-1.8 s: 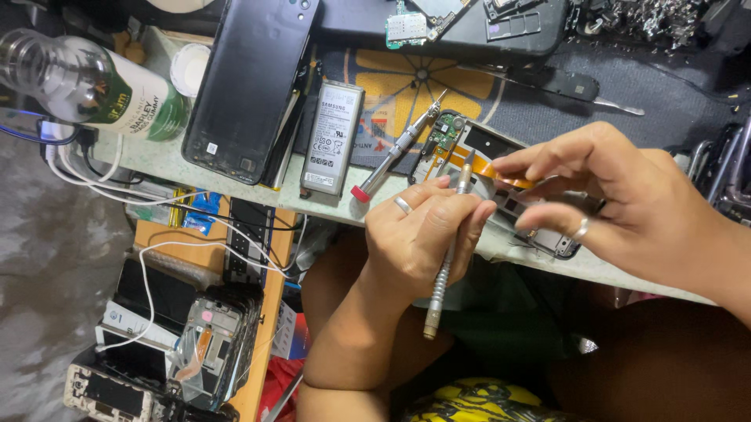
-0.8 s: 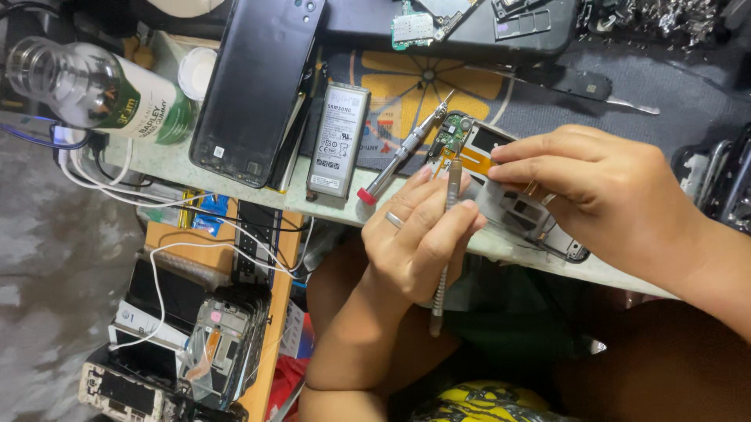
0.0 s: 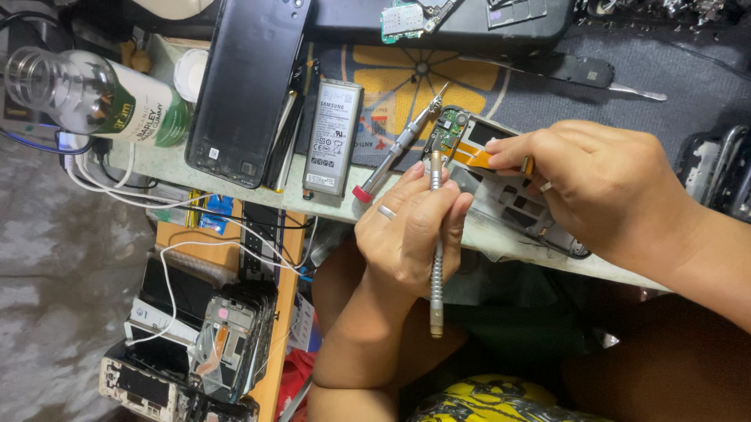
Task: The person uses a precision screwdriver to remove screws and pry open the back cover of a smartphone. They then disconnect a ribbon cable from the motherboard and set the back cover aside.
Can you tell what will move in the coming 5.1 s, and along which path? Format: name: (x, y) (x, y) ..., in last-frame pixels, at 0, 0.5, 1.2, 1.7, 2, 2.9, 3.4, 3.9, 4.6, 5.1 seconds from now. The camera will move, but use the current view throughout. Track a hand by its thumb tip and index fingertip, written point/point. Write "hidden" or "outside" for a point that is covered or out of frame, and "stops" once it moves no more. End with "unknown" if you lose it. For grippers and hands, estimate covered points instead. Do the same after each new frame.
silver metal precision knife: (437, 243) (435, 241) (414, 226) (383, 220) (384, 214) (393, 216) (382, 198) (378, 198) (381, 195) (387, 191)
left hand: (468, 189)/(454, 186) (466, 188)/(452, 186) (433, 189)/(422, 173) (438, 178)/(412, 165) (441, 179)/(407, 170) (445, 179)/(412, 173) (435, 173)/(411, 164) (431, 171)/(407, 168) (435, 170)/(411, 164) (442, 167)/(412, 156)
right hand: (542, 171)/(507, 155) (546, 171)/(508, 155) (538, 174)/(507, 158) (540, 181)/(503, 157) (535, 180)/(506, 157) (536, 185)/(508, 162) (530, 185)/(507, 160) (532, 189)/(509, 165) (509, 197)/(511, 171) (495, 187)/(513, 172)

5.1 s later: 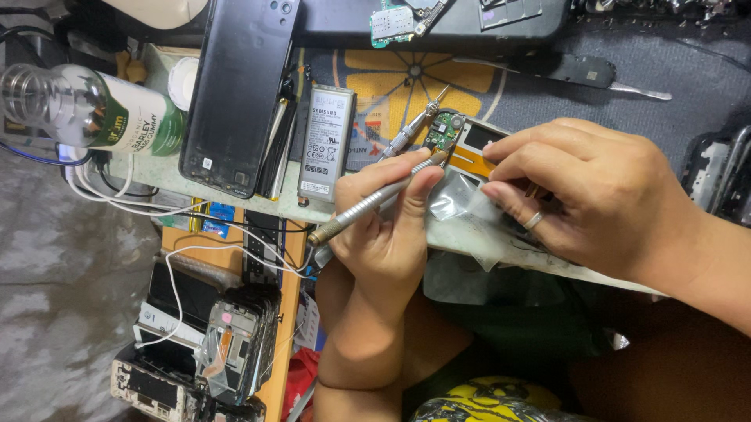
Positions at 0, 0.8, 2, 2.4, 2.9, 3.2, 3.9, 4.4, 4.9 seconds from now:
silver metal precision knife: (378, 198) (381, 208) (392, 202) (394, 207) (375, 219) (375, 223) (382, 237) (384, 253) (382, 249)
orange ribbon cable: (488, 170) (486, 169) (479, 163) (473, 161) (488, 167) (471, 158) (482, 163) (481, 159) (496, 165)
left hand: (434, 172)/(402, 161) (442, 174)/(411, 164) (444, 172)/(423, 167) (443, 180)/(423, 178) (425, 184)/(405, 182) (424, 186)/(403, 186) (430, 198)/(410, 202) (427, 205)/(406, 215) (426, 203)/(405, 210)
right hand: (490, 191)/(508, 176) (500, 192)/(507, 179) (491, 171)/(478, 141) (485, 167)/(480, 153) (490, 185)/(492, 168) (493, 202)/(490, 180) (508, 218)/(485, 197) (528, 184)/(499, 167) (545, 171)/(508, 169)

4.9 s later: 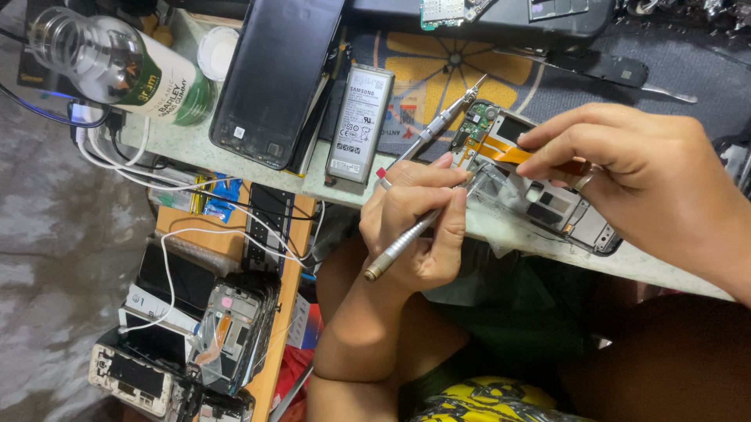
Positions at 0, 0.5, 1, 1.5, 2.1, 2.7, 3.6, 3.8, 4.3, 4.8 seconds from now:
silver metal precision knife: (415, 229) (413, 228) (414, 225) (425, 246) (453, 249) (453, 255) stops
orange ribbon cable: (522, 158) (529, 161) (528, 155) (530, 151) (531, 146) (532, 143) (533, 142) (534, 141) (540, 135) (529, 158)
left hand: (462, 186)/(444, 190) (462, 186)/(441, 189) (463, 183)/(442, 186) (469, 200)/(450, 198) (488, 219)/(475, 219) (491, 228)/(476, 229) stops
right hand: (568, 166)/(536, 161) (571, 157)/(534, 148) (551, 156)/(533, 137) (558, 153)/(531, 128) (559, 152)/(543, 132) (555, 147)/(545, 123) (562, 148)/(546, 122) (558, 145)/(547, 123) (573, 146)/(553, 117) (563, 155)/(541, 136)

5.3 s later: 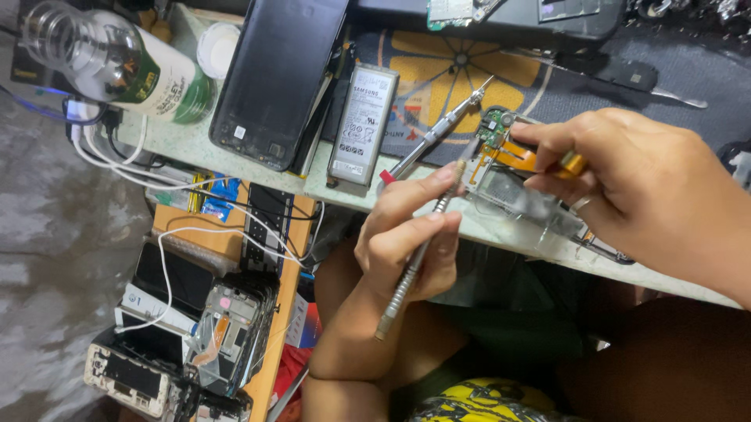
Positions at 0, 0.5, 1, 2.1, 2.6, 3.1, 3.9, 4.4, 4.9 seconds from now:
silver metal precision knife: (424, 245) (421, 244) (448, 250) (454, 249) (455, 249) (456, 248) (418, 243) (437, 245) (446, 247)
orange ribbon cable: (542, 162) (550, 169) (559, 157) (561, 153) (561, 153) (578, 146) (615, 92) (623, 85) (659, 77)
left hand: (464, 213)/(435, 210) (470, 197)/(448, 194) (475, 204)/(470, 208) (481, 211)/(469, 217) (482, 211)/(468, 216) (481, 211)/(469, 217) (476, 205)/(437, 200) (482, 205)/(450, 210) (485, 202)/(460, 207)
right hand: (565, 182)/(534, 136) (557, 180)/(528, 154) (530, 157)/(529, 147) (532, 149)/(537, 142) (526, 150)/(536, 139) (552, 152)/(542, 141) (572, 117)/(565, 117) (581, 112)/(572, 111) (626, 88)/(613, 86)

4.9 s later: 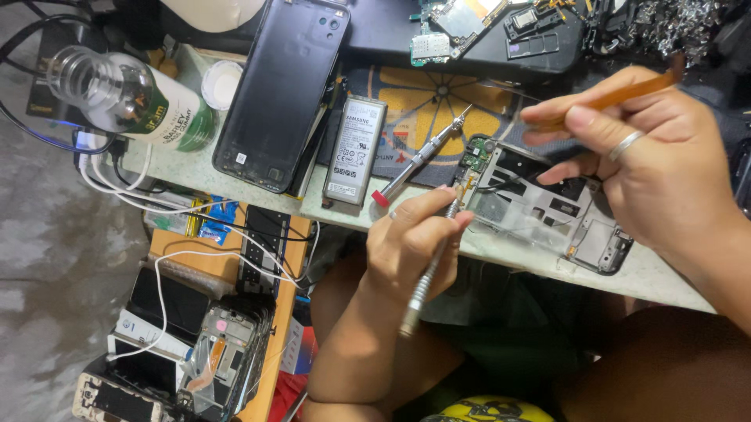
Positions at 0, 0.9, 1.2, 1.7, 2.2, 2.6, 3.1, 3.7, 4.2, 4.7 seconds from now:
silver metal precision knife: (437, 254) (442, 257) (441, 258) (410, 253) (425, 249) (441, 247) (457, 233) (463, 236) (461, 239) (430, 239)
orange ribbon cable: (611, 98) (597, 99) (596, 97) (588, 104) (584, 108) (579, 126) (561, 157) (564, 148) (592, 117) (599, 111)
left hand: (470, 212)/(447, 217) (473, 211)/(454, 217) (473, 210)/(452, 218) (451, 212)/(430, 210) (451, 205)/(448, 202) (461, 206)/(460, 200) (476, 199)/(469, 192) (486, 202)/(476, 198) (484, 199)/(475, 194) (469, 177)/(460, 169)
right hand: (585, 108)/(574, 107) (594, 95)/(567, 103) (595, 95)/(567, 104) (582, 107)/(561, 111) (568, 119)/(548, 123) (558, 144)/(550, 143) (542, 177)/(537, 173) (551, 163)/(550, 161) (578, 117)/(570, 121) (578, 114)/(573, 115)

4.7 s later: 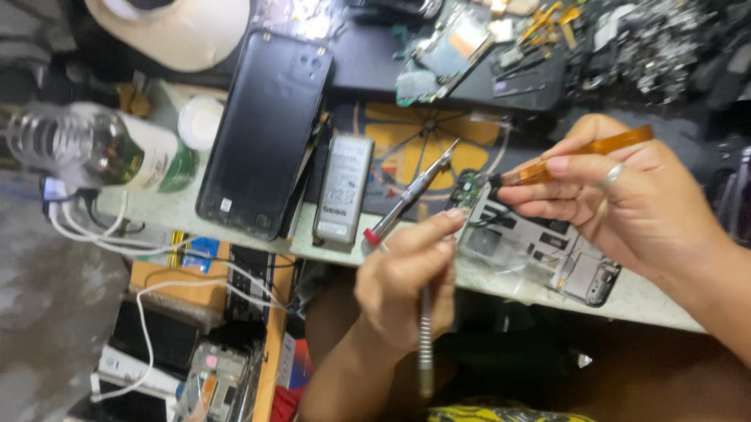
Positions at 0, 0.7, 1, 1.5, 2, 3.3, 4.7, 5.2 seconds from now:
silver metal precision knife: (425, 302) (453, 232) (455, 230) (451, 231) (452, 237) (465, 236) (390, 265) (409, 287)
orange ribbon cable: (578, 156) (577, 160) (581, 162) (578, 159) (585, 156) (595, 160) (613, 170) (617, 169)
left hand: (459, 236)/(450, 233) (497, 193)/(498, 187) (503, 193)/(499, 190) (495, 192)/(494, 183) (497, 197)/(490, 188) (495, 192)/(472, 181) (442, 251)/(446, 186) (443, 247)/(448, 233)
right hand: (559, 158)/(555, 159) (552, 171)/(547, 172) (555, 174)/(551, 173) (556, 168)/(552, 167) (569, 158)/(550, 157) (542, 187)/(553, 175) (542, 193)/(542, 171) (545, 161)/(530, 133)

